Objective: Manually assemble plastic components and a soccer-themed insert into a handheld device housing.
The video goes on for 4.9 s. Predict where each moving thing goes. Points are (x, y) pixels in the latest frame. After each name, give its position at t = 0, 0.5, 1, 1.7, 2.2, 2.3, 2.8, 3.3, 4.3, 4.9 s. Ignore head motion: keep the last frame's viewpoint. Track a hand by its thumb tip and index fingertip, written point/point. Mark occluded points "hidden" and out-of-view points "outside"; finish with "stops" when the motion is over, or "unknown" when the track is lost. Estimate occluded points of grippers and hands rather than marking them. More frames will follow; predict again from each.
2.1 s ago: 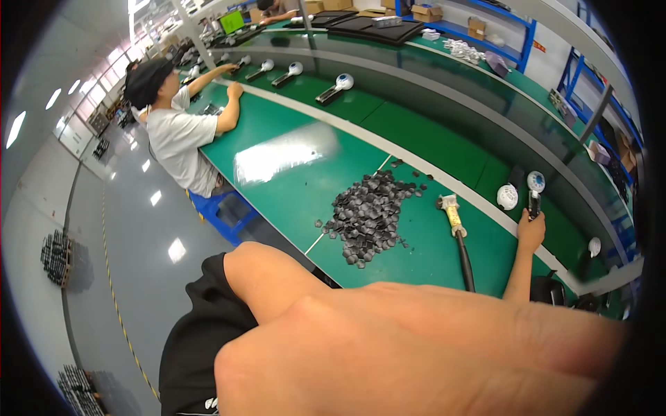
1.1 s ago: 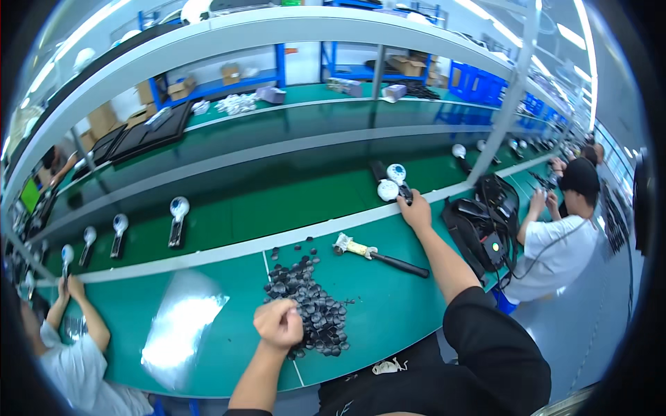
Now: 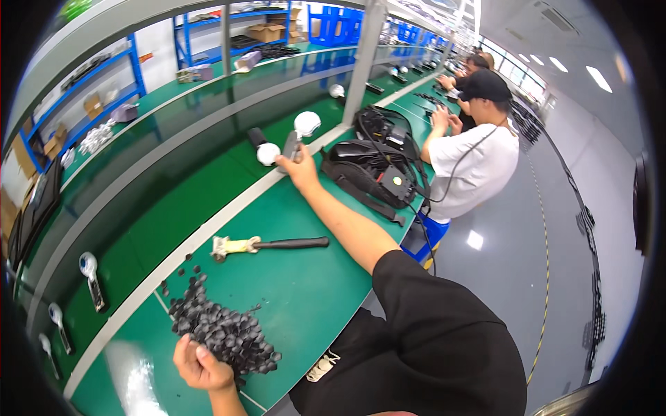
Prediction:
handheld fan with white ball head: (299, 136) (298, 146) (295, 154) (197, 306) (167, 298) (168, 297) (156, 309) (174, 292) (146, 334) (191, 324)
black pentagon insert: hidden hidden (196, 256) (196, 256) (199, 245) (198, 246) (195, 252) (215, 313) hidden hidden
left hand: (196, 352)/(183, 335) (203, 355)/(182, 341) (215, 338)/(199, 325) (231, 334)/(235, 311) (192, 324)/(178, 300) (194, 324)/(178, 300) (179, 326)/(173, 301) (207, 325)/(179, 302) (181, 344)/(167, 317) (210, 343)/(186, 322)
right hand: (279, 159)/(293, 144) (278, 171)/(281, 167) (275, 180)/(274, 164) (172, 265)/(159, 267) (198, 250)/(197, 247) (198, 252)/(197, 249) (192, 259)/(191, 259) (202, 314)/(193, 310) (195, 269)/(186, 264) (210, 355)/(171, 332)

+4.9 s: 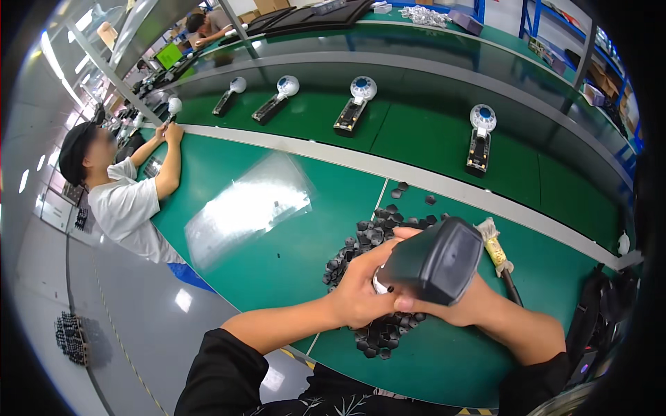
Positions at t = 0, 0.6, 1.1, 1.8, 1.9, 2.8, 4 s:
handheld fan with white ball head: (421, 265) (360, 190) (325, 179) (322, 197) (322, 199) (302, 183) (264, 160)
black pentagon insert: hidden hidden hidden (352, 220) (352, 223) (324, 213) hidden
black pentagon insert: hidden hidden (380, 219) (327, 240) (320, 243) (291, 218) hidden
left hand: (409, 297)/(419, 255) (358, 225)/(371, 209) (317, 192)/(342, 189) (320, 215)/(328, 177) (317, 217)/(325, 179) (294, 229)/(312, 161) (252, 162)/(269, 140)
right hand: (396, 308)/(392, 241) (420, 220)/(419, 208) (392, 221)/(386, 215) (332, 253)/(326, 234) (327, 257)/(317, 240) (300, 228)/(300, 191) (313, 218)/(307, 208)

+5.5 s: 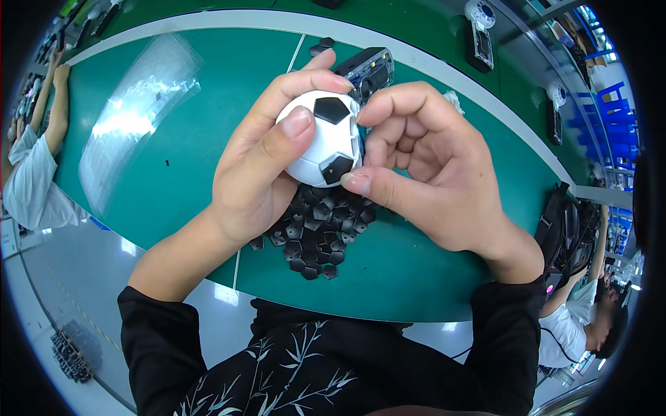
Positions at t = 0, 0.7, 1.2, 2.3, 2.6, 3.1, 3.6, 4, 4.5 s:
handheld fan with white ball head: (333, 116) (312, 136) (283, 143) (245, 167) (252, 151) (268, 162) (282, 169) (293, 166) (299, 171)
black pentagon insert: (331, 109) (323, 157) (310, 149) hidden hidden hidden hidden hidden hidden
black pentagon insert: (336, 168) (316, 208) (315, 225) (276, 104) (262, 80) (276, 84) (297, 98) (303, 89) (324, 126)
black pentagon insert: hidden hidden hidden (317, 98) (303, 66) (291, 122) (296, 136) (289, 123) (303, 170)
left hand: (298, 115)/(347, 80) (328, 270)/(327, 55) (306, 271)/(299, 71) (224, 90)/(287, 91) (214, 82)/(261, 72) (228, 91)/(272, 76) (264, 111)/(291, 83) (254, 93)/(300, 76) (238, 130)/(298, 63)
right hand: (349, 199)/(353, 118) (319, 222)/(298, 116) (295, 234)/(280, 112) (333, 107)/(319, 96) (315, 82)/(303, 66) (305, 128)/(305, 115) (299, 140)/(316, 139) (302, 126)/(314, 104) (278, 198)/(277, 119)

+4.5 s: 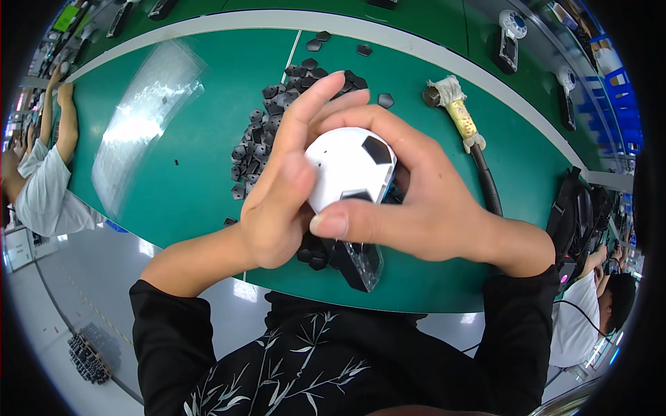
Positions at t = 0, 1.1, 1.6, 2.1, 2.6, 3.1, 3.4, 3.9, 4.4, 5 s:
handheld fan with white ball head: (352, 198) (331, 250) (219, 199) (289, 230) (313, 237) (326, 245) (316, 229) (345, 200) (342, 198) (289, 171)
black pentagon insert: (377, 150) (370, 231) hidden hidden hidden hidden hidden hidden hidden hidden
black pentagon insert: (356, 197) (349, 279) (245, 91) (305, 110) (334, 125) (337, 118) (339, 114) (385, 142) (386, 150) (357, 81)
black pentagon insert: hidden hidden (360, 101) (345, 159) (355, 195) (343, 178) (329, 167) (366, 193) (330, 150) (289, 104)
left hand: (297, 167)/(339, 76) (343, 281)/(386, 193) (202, 82)/(315, 75) (268, 104)/(333, 108) (313, 121)/(346, 121) (333, 132)/(361, 142) (319, 111)/(359, 127) (357, 223)/(388, 105) (399, 230)/(358, 94) (272, 85)/(323, 45)
right hand: (328, 224)/(321, 138) (387, 77)/(390, 75) (380, 105)/(373, 93) (367, 177)/(341, 137) (367, 220)/(347, 177) (363, 198)/(345, 152) (349, 198)/(367, 87) (343, 199)/(350, 100) (355, 186)/(346, 116) (404, 163)/(391, 148)

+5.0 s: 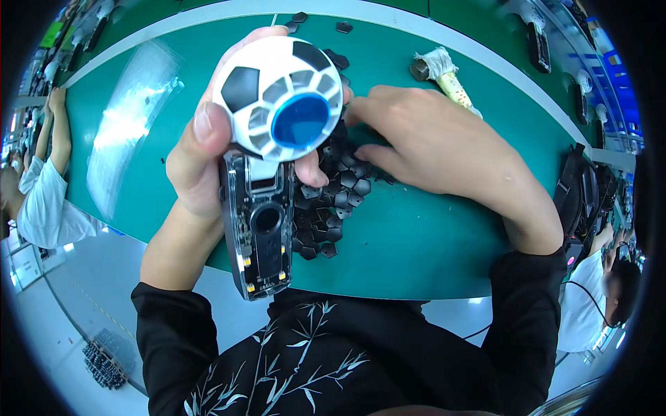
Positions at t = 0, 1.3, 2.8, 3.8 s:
handheld fan with white ball head: (268, 161) (201, 186) (566, 25) (566, 25)
black pentagon insert: (240, 88) (207, 99) hidden hidden
left hand: (203, 70)/(279, 26) (190, 57)/(296, 58) (311, 158)/(324, 169) (263, 168)/(288, 180)
right hand: (387, 142)/(371, 127) (358, 98)/(337, 76) outside outside

